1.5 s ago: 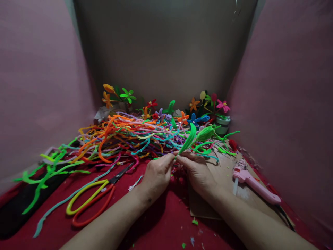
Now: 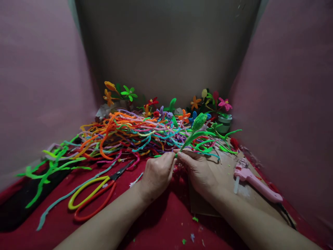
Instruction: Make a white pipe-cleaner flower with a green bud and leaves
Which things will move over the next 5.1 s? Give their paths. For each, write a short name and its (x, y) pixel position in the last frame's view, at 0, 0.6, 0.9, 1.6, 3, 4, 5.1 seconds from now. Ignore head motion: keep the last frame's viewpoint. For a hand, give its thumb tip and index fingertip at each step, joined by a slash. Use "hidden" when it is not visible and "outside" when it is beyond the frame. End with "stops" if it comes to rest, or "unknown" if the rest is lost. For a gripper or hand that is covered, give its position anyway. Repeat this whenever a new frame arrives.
green pipe-cleaner flower bud with leaf and stem: (191, 136) (191, 134) (194, 136) (190, 134) (175, 152) (172, 152) (191, 135)
left hand: (176, 162)/(179, 162) (178, 155)/(178, 161) (176, 160)/(178, 164) (179, 158)/(177, 164) (173, 148)/(166, 161) (170, 145)/(161, 151) (179, 157)/(177, 167)
right hand: (179, 154)/(176, 152) (178, 156)/(173, 158) (179, 155)/(173, 155) (177, 157)/(172, 152) (168, 172)/(161, 173) (167, 173)/(164, 178) (179, 156)/(175, 150)

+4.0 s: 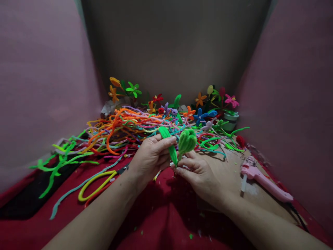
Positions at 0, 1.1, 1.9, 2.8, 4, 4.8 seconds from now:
green pipe-cleaner flower bud with leaf and stem: (180, 148) (199, 131) (200, 133) (203, 132) (201, 133) (199, 133)
left hand: (177, 140)/(168, 146) (186, 153)/(184, 162) (182, 158)/(184, 160) (186, 155)/(184, 164) (181, 157)/(183, 154) (182, 152)/(182, 158)
right hand: (174, 169)/(172, 173) (186, 151)/(182, 146) (189, 150)/(185, 154) (187, 152)/(183, 150) stops

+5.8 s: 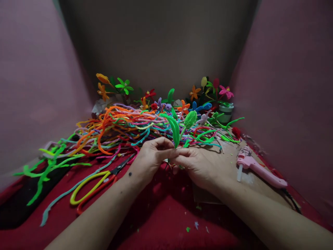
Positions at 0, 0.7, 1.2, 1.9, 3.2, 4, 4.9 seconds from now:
green pipe-cleaner flower bud with leaf and stem: (181, 131) (181, 131) (173, 131) (172, 131) (166, 135) (167, 128) (167, 135)
left hand: (181, 151)/(175, 151) (175, 151)/(171, 160) (178, 151)/(170, 156) (177, 149)/(173, 149) (176, 151)/(174, 157) (177, 153)/(172, 161) (177, 155)/(171, 167)
right hand: (173, 161)/(172, 167) (165, 163)/(178, 175) (165, 163)/(175, 174) (173, 164)/(166, 172) (173, 160)/(164, 172) (171, 160)/(173, 175) (173, 162)/(165, 177)

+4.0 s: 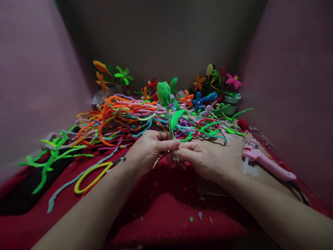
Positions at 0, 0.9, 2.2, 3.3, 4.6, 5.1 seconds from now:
green pipe-cleaner flower bud with leaf and stem: (170, 117) (170, 125) (171, 125) (177, 127) (174, 134) (173, 135)
small round tape spool: (180, 159) (182, 163) (182, 162) (183, 165) stops
left hand: (181, 144)/(176, 152) (181, 145)/(175, 158) (178, 140)/(179, 145) (176, 143)/(183, 144) unknown
right hand: (175, 151)/(176, 166) (177, 153)/(168, 168) (177, 154)/(167, 164) (174, 158)/(173, 174) (179, 160)/(174, 169) (176, 160)/(173, 170)

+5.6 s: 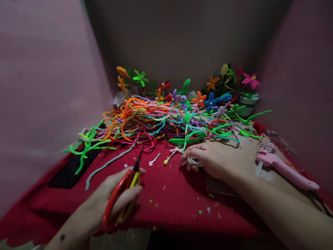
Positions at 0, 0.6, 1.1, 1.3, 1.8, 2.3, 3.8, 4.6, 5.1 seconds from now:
green pipe-cleaner flower bud with leaf and stem: (186, 135) (187, 134) (188, 133) (188, 133) (188, 134) (195, 128) (195, 123) (195, 128) (195, 128)
scissors with red and yellow handles: (129, 185) (172, 196) (174, 190) (174, 189) (168, 192) (144, 198) (129, 162) stops
small round tape spool: (196, 161) (196, 162) (196, 163) (196, 162) (200, 156) (200, 155) (195, 154) (198, 150) (199, 151)
left hand: (147, 192)/(149, 183) (177, 213)/(185, 217) (182, 203)/(185, 198) (188, 199)/(186, 195) (178, 200)/(175, 202) (156, 200)/(157, 195) (177, 151)/(175, 152) (192, 146)/(189, 146) (198, 147)/(198, 147)
right hand: (188, 156)/(185, 162) (188, 155)/(188, 162) (191, 158)/(189, 168) (193, 159)/(192, 169) (195, 151)/(191, 156) (193, 147)/(184, 152) (194, 148)/(186, 154) (193, 139)/(184, 140) (194, 137)/(183, 136)

